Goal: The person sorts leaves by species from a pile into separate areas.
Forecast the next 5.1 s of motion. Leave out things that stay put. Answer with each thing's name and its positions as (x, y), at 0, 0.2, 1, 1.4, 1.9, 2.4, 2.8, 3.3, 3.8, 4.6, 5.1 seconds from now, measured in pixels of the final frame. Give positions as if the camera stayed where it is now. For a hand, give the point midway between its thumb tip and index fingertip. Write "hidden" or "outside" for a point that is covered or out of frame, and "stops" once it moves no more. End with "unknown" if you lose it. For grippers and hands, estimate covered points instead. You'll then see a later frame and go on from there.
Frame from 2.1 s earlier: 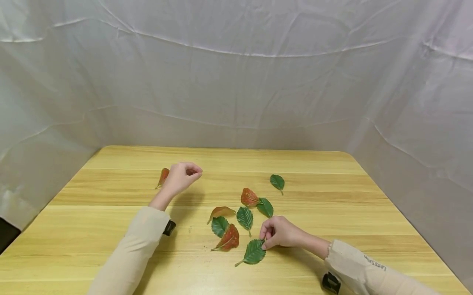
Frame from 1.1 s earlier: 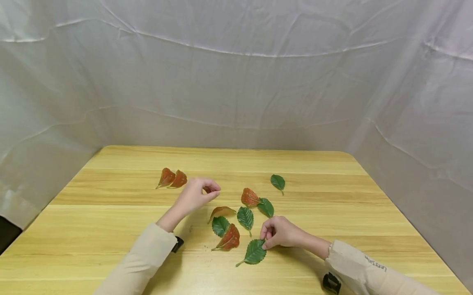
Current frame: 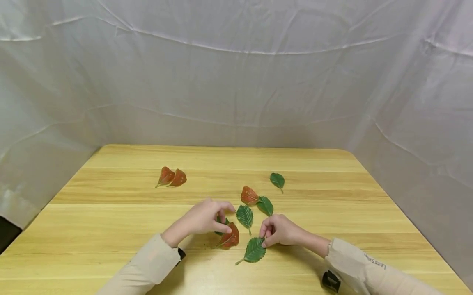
green serrated leaf: (254, 250) (254, 250) (257, 252) (257, 252) (260, 254) (260, 251) (263, 244) (276, 241) (282, 224) (288, 201) (296, 194)
left hand: (234, 222) (235, 227) (230, 233) stops
right hand: (264, 243) (264, 243) (262, 242) (263, 246) (267, 245) (270, 243) (272, 235) (275, 225) (285, 211) (293, 192) (295, 185)

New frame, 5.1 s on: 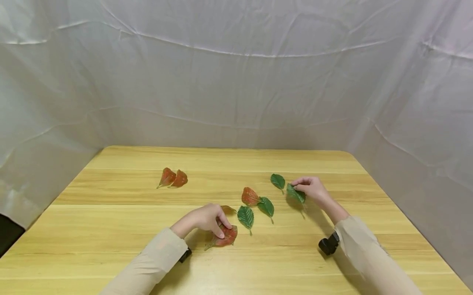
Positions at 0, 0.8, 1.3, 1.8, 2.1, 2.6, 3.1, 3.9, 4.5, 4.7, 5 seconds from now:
green serrated leaf: (296, 194) (294, 185) (292, 182) stops
right hand: (295, 186) (296, 179) (295, 179) (295, 178) (296, 177) (295, 179) (290, 185) (272, 202) (270, 206) stops

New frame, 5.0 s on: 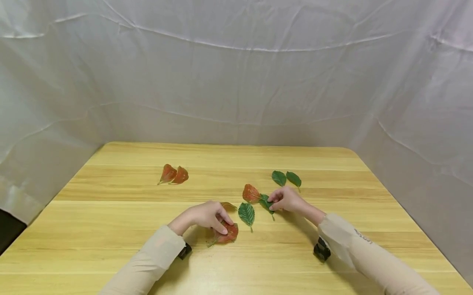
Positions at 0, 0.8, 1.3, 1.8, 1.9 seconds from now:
red leaf: (229, 234) (230, 234) (225, 213) (216, 189) (213, 184)
left hand: (231, 229) (230, 228) (226, 208) (214, 187) (212, 184)

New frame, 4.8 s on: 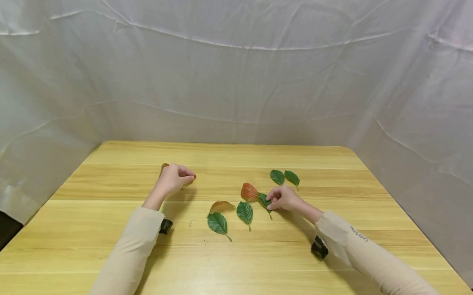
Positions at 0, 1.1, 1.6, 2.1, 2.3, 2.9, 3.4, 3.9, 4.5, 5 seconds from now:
green serrated leaf: (245, 212) (245, 212) (245, 212) (245, 212) (245, 212) (245, 212) (245, 212) (244, 213) (246, 211) (254, 203)
left hand: (195, 176) (222, 205) (221, 221) (217, 223) stops
right hand: (269, 204) (269, 204) (269, 204) (269, 204) (268, 203) (263, 200) (254, 210) (250, 212) (252, 210) (261, 203)

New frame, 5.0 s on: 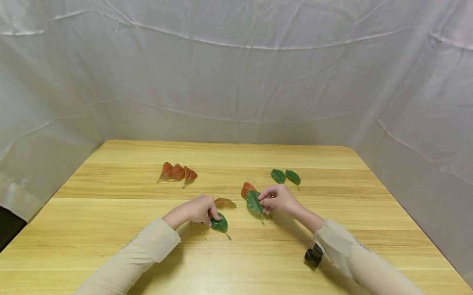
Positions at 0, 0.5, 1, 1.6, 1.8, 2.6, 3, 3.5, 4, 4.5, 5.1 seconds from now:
green serrated leaf: (254, 202) (266, 197) (285, 189) (298, 181) (301, 180) (305, 176) stops
right hand: (261, 202) (274, 197) (292, 190) (305, 181) (307, 179) (311, 177) (312, 175) (307, 176) (298, 181) (284, 188) (271, 197)

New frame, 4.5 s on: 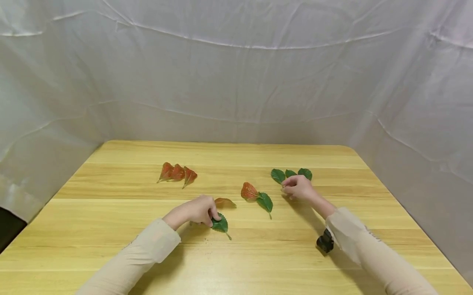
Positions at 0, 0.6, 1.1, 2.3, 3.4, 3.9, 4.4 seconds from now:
left hand: (218, 223) (217, 223) (217, 223) (218, 203) (214, 204) stops
right hand: (284, 188) (270, 197) (267, 201) stops

